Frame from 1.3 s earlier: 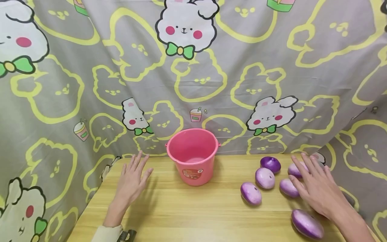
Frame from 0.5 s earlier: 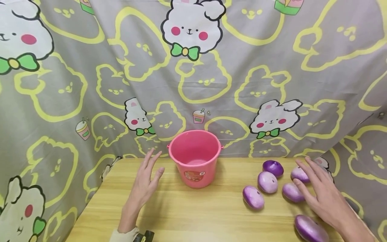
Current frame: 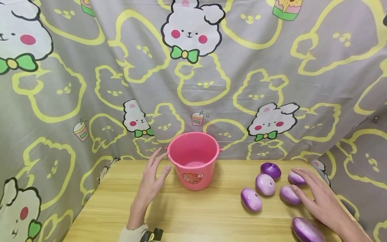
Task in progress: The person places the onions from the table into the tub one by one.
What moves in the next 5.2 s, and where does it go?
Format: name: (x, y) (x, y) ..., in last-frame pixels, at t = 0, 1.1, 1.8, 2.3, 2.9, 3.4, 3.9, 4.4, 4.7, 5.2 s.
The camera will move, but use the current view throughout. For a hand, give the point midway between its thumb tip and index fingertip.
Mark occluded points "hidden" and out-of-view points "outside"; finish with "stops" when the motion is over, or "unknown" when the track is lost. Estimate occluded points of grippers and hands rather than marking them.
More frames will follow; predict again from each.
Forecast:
pink plastic bucket: (193, 161) (195, 160) (195, 161) (195, 164) (194, 167) (195, 170) (198, 177) (200, 183) (201, 187) (206, 192)
left hand: (168, 160) (181, 167) (181, 170) (181, 175) (181, 178) (181, 181) (182, 190) (184, 201) (184, 206) (191, 214)
right hand: (294, 180) (289, 192) (289, 194) (289, 195) (287, 197) stops

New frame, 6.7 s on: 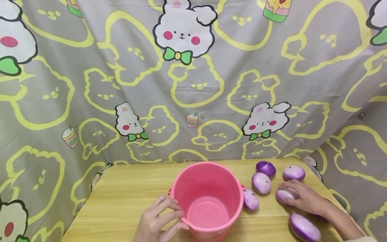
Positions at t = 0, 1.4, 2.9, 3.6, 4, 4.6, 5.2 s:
purple and white onion: (287, 196) (289, 197) (291, 188) (292, 183) (293, 179) (293, 174) (291, 173)
right hand: (281, 197) (283, 195) (286, 188) (288, 182) (289, 178) (292, 174) (288, 174)

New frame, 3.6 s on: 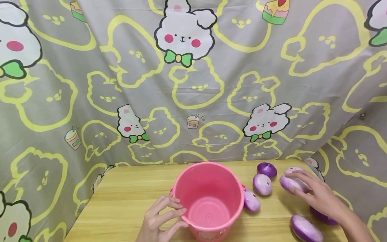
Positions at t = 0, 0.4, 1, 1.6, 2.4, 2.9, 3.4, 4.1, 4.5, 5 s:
purple and white onion: (293, 184) (295, 179) (295, 174) (291, 172) (289, 168) (285, 169) (282, 169) (274, 166) (265, 167) (254, 171)
right hand: (289, 183) (290, 179) (292, 175) (289, 174) (288, 172) (284, 175) (282, 176) (274, 174) (265, 175) (254, 179)

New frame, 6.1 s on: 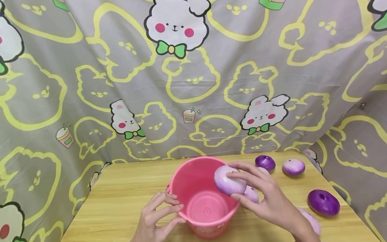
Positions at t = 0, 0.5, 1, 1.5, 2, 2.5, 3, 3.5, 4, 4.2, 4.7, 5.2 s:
purple and white onion: (230, 181) (225, 183) (222, 188) (220, 190) (211, 211) stops
right hand: (232, 188) (227, 191) (223, 196) (222, 199) (224, 197) (240, 186) (254, 173) (255, 173) (250, 180) (248, 183) (245, 185) (244, 187)

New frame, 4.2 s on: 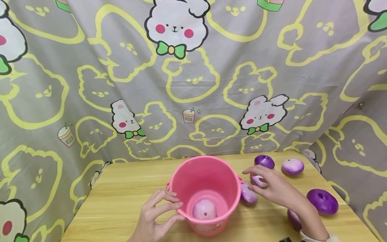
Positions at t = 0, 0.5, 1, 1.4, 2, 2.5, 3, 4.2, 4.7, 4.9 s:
purple and white onion: (248, 194) (248, 194) (248, 194) (248, 191) (250, 192) (248, 192) (249, 192) (250, 186) (253, 182) (254, 181)
right hand: (246, 182) (244, 184) (242, 186) (245, 188) (243, 191) (242, 191) (242, 191) (244, 186) (247, 183) (248, 181)

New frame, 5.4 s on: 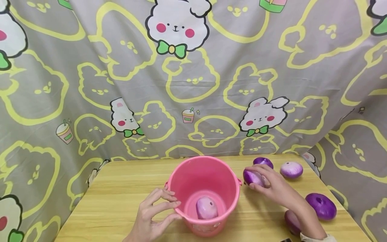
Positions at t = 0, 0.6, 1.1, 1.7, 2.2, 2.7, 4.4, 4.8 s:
purple and white onion: (255, 177) (258, 173) (259, 172) (260, 171) (259, 170) (259, 168) (243, 170) (240, 170)
right hand: (249, 177) (254, 173) (255, 173) (256, 171) (256, 171) (257, 169) (244, 177) (240, 177)

